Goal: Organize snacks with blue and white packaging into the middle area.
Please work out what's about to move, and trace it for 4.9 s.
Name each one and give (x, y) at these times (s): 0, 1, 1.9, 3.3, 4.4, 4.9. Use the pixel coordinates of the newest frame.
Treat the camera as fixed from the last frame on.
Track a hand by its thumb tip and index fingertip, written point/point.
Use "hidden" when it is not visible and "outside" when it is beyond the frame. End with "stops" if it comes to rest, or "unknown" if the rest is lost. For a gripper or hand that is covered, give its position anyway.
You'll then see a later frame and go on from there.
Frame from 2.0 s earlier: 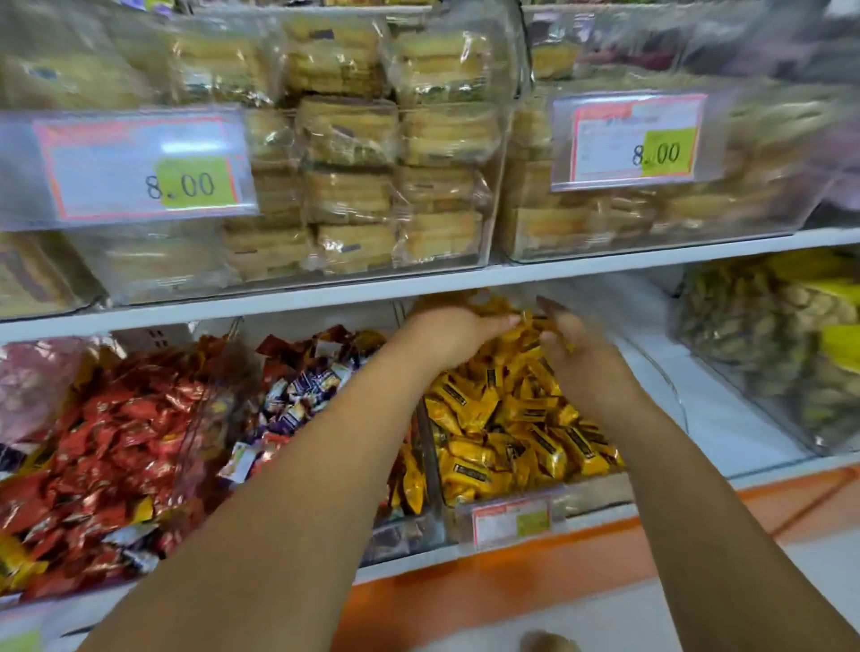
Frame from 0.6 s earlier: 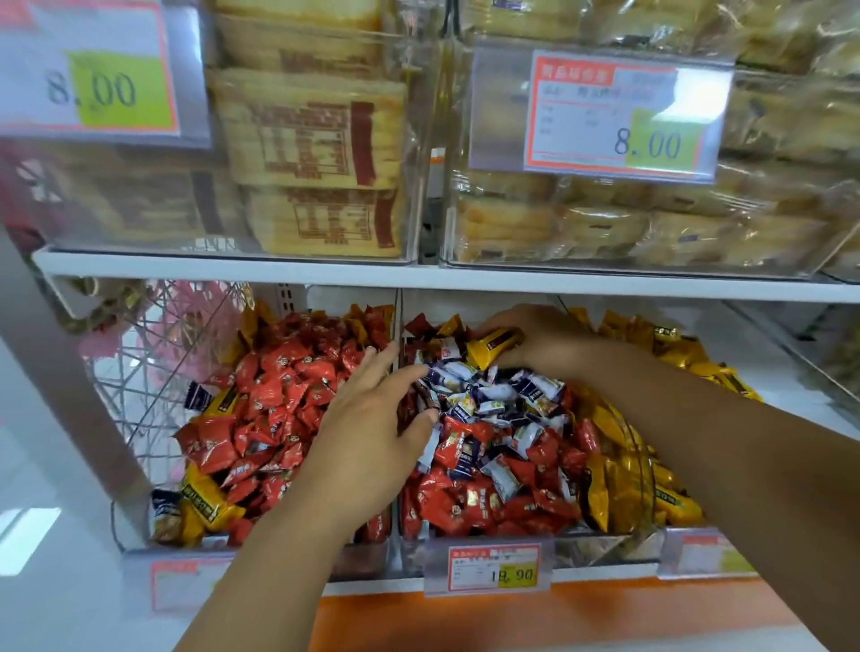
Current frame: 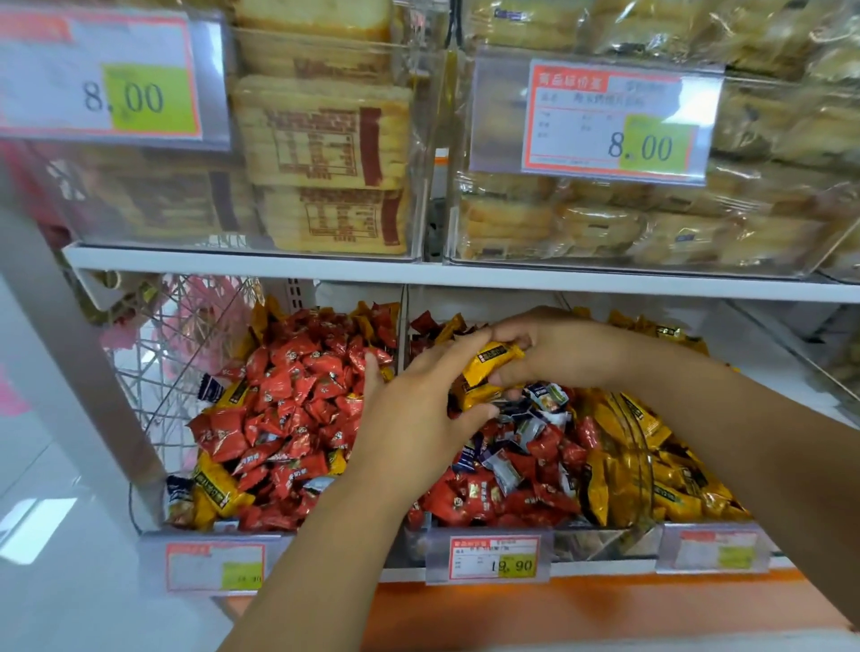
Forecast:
yellow wrapped candy: (489, 360) (473, 373) (667, 370) hidden hidden hidden
yellow wrapped candy: (450, 328) (459, 338) (757, 370) hidden hidden hidden
left hand: (499, 402)/(490, 315) (464, 390)/(471, 353) (643, 360)/(640, 323) (543, 493)/(537, 440) (499, 446)/(500, 430) (518, 448)/(512, 431)
right hand: (489, 382)/(469, 367) (464, 345)/(458, 330) (755, 376)/(752, 366) (578, 466)/(583, 447) (588, 496)/(563, 477) (586, 506)/(564, 472)

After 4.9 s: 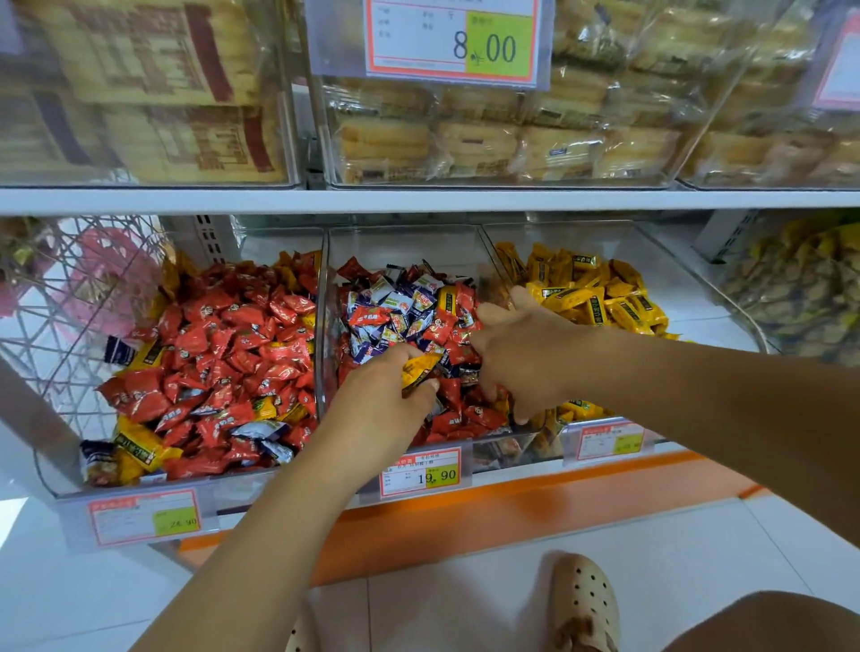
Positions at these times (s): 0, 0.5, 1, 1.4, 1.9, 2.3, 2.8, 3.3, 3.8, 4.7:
yellow wrapped candy: (419, 368) (430, 378) (405, 359) (391, 350) (390, 346) (389, 346) (389, 345) (397, 345) (601, 290) hidden
yellow wrapped candy: (503, 402) (478, 374) (430, 343) (412, 333) (411, 332) (411, 331) (410, 331) (421, 330) (612, 280) hidden
yellow wrapped candy: (447, 300) (447, 300) (445, 301) (467, 281) (474, 324) (473, 328) (472, 330) (507, 278) hidden hidden
left hand: (438, 374)/(433, 361) (451, 386)/(448, 342) (438, 353)/(434, 365) (418, 344)/(411, 336) (412, 342)/(395, 315) (412, 343)/(400, 320) (411, 340)/(393, 314) (425, 340)/(412, 314) (609, 300)/(596, 260) (352, 367)/(333, 304)
right hand: (505, 420)/(488, 394) (483, 357)/(486, 356) (467, 299)/(429, 295) (464, 297)/(458, 279) (488, 340)/(459, 320) (495, 331)/(466, 318) (491, 339)/(496, 331) (476, 300)/(477, 292) (659, 296)/(661, 275) (367, 417)/(370, 330)

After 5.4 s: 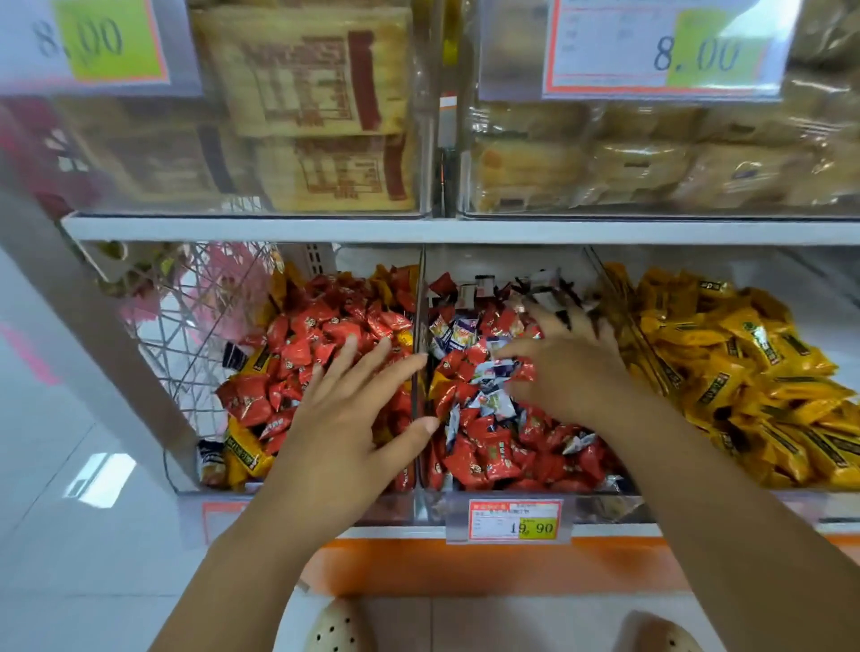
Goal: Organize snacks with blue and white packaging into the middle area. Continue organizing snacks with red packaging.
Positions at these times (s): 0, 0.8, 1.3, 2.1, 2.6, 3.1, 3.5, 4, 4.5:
yellow wrapped candy: hidden (474, 350) (475, 364) (475, 384) (550, 334) hidden hidden hidden hidden
yellow wrapped candy: (438, 386) hidden hidden hidden (523, 353) hidden hidden hidden hidden
left hand: (437, 420)/(437, 351) (440, 432)/(436, 355) (439, 429)/(435, 355) (445, 425)/(434, 353) (468, 416)/(446, 336) (480, 399)/(471, 331) (475, 404)/(471, 332) (445, 398)/(428, 325) (438, 403)/(433, 333)
right hand: (496, 383)/(485, 346) (461, 359)/(467, 346) (441, 429)/(424, 393) (445, 396)/(447, 382) (513, 330)/(501, 301) (668, 341)/(695, 300) (675, 353)/(711, 314) (468, 388)/(469, 324) (439, 342)/(452, 301)

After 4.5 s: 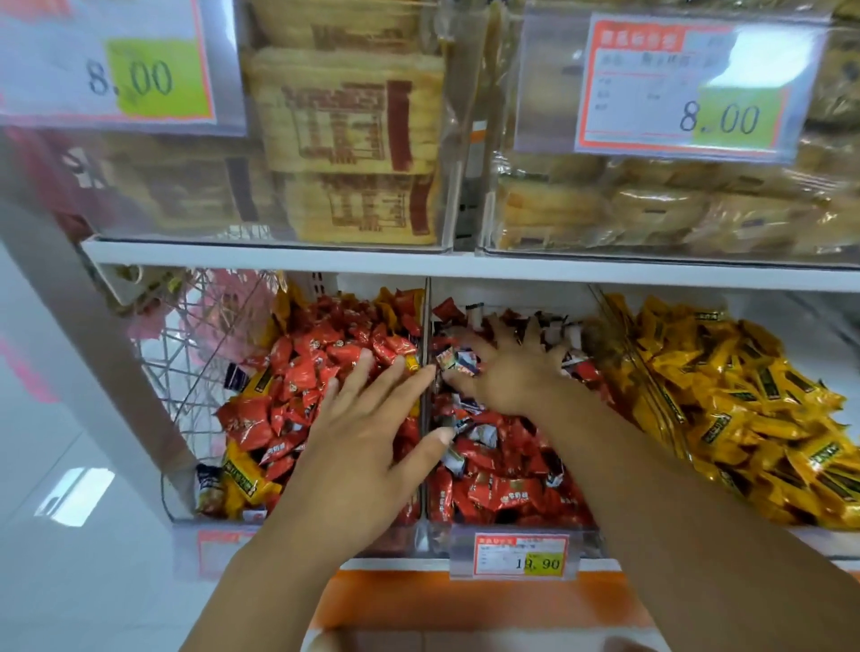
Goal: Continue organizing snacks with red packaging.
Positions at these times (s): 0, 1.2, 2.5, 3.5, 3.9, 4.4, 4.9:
right hand: (443, 367)/(456, 326) (465, 404)/(435, 335) (519, 395)/(503, 334) (553, 459)/(514, 375) (541, 408)/(510, 356) (529, 377)/(513, 351) (494, 405)/(472, 342)

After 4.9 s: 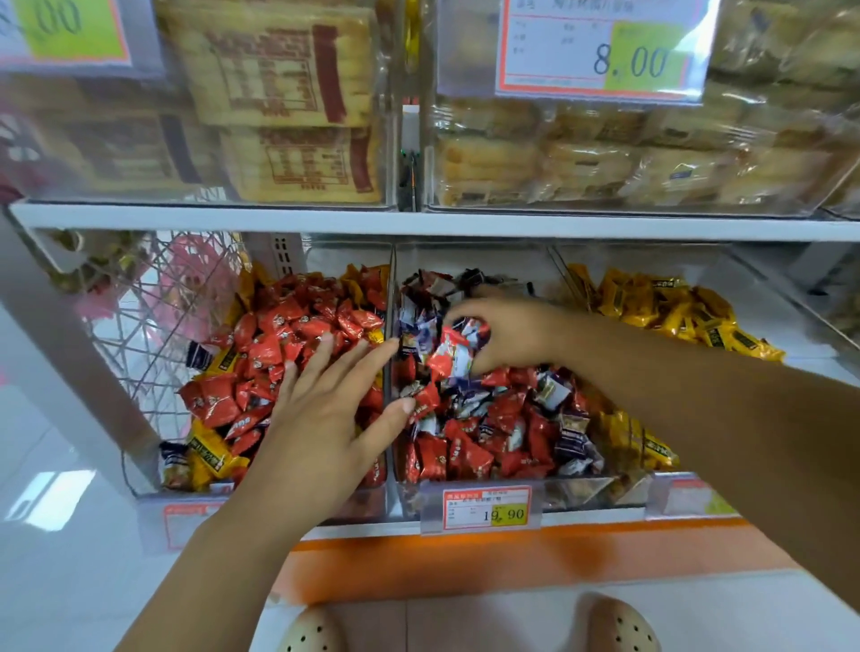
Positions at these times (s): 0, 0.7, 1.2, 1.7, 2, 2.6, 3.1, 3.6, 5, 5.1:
left hand: (409, 403)/(406, 337) (405, 403)/(406, 337) (408, 404)/(412, 344) (405, 405)/(404, 338) (409, 404)/(408, 340) (410, 399)/(399, 329) (421, 400)/(422, 357) (430, 440)/(435, 422) (412, 400)/(428, 368) (452, 428)/(473, 395)
right hand: (460, 373)/(438, 314) (471, 393)/(440, 363) (483, 424)/(437, 376) (531, 423)/(524, 355) (500, 432)/(478, 351) (464, 439)/(445, 380) (448, 423)/(428, 384) (499, 414)/(490, 389) (495, 409)/(469, 406) (494, 455)/(466, 409)

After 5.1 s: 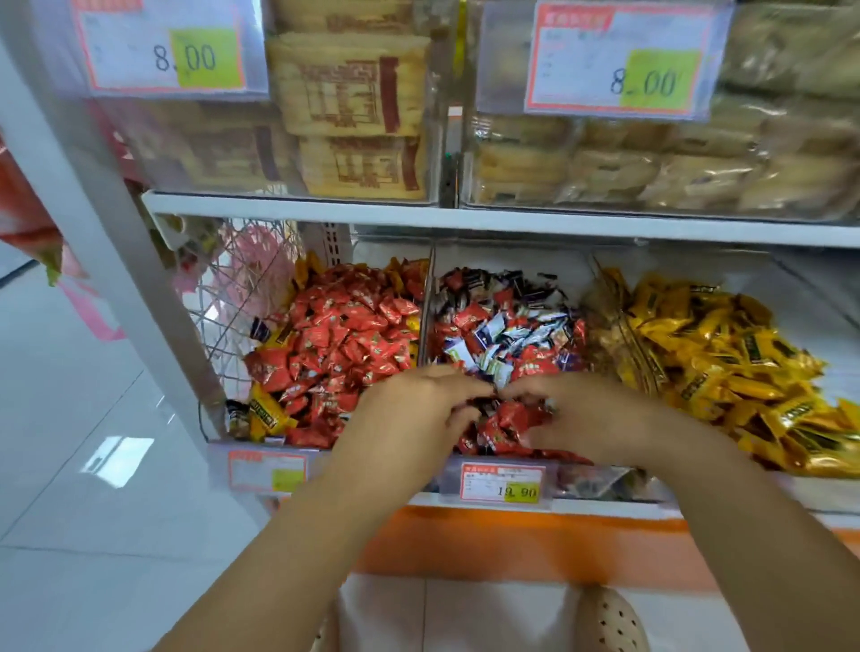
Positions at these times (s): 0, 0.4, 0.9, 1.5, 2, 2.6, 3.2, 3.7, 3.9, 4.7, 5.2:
bunch of red wrapped candies: (521, 418) (525, 411) (552, 370) (409, 287) (384, 314) hidden hidden hidden hidden hidden hidden
bunch of red wrapped candies: hidden hidden hidden hidden hidden (508, 442) (509, 441) (488, 378) (460, 315) (358, 296) (358, 296)
left hand: (476, 406)/(497, 378) (483, 421)/(493, 386) (480, 399)/(502, 393) (288, 289)/(294, 277) (301, 293)/(315, 267) (445, 391)/(448, 338) (443, 392)/(450, 338) (458, 402)/(457, 350) (408, 342)/(403, 299) (416, 387)/(412, 328) (438, 396)/(428, 320)
right hand: (515, 436)/(491, 394) (514, 432)/(499, 410) (549, 379)/(537, 350) (399, 289)/(388, 274) (413, 304)/(374, 273) (512, 451)/(492, 423) (502, 458)/(488, 445) (489, 379)/(479, 357) (459, 318)/(451, 293) (466, 403)/(441, 369) (473, 389)/(460, 374)

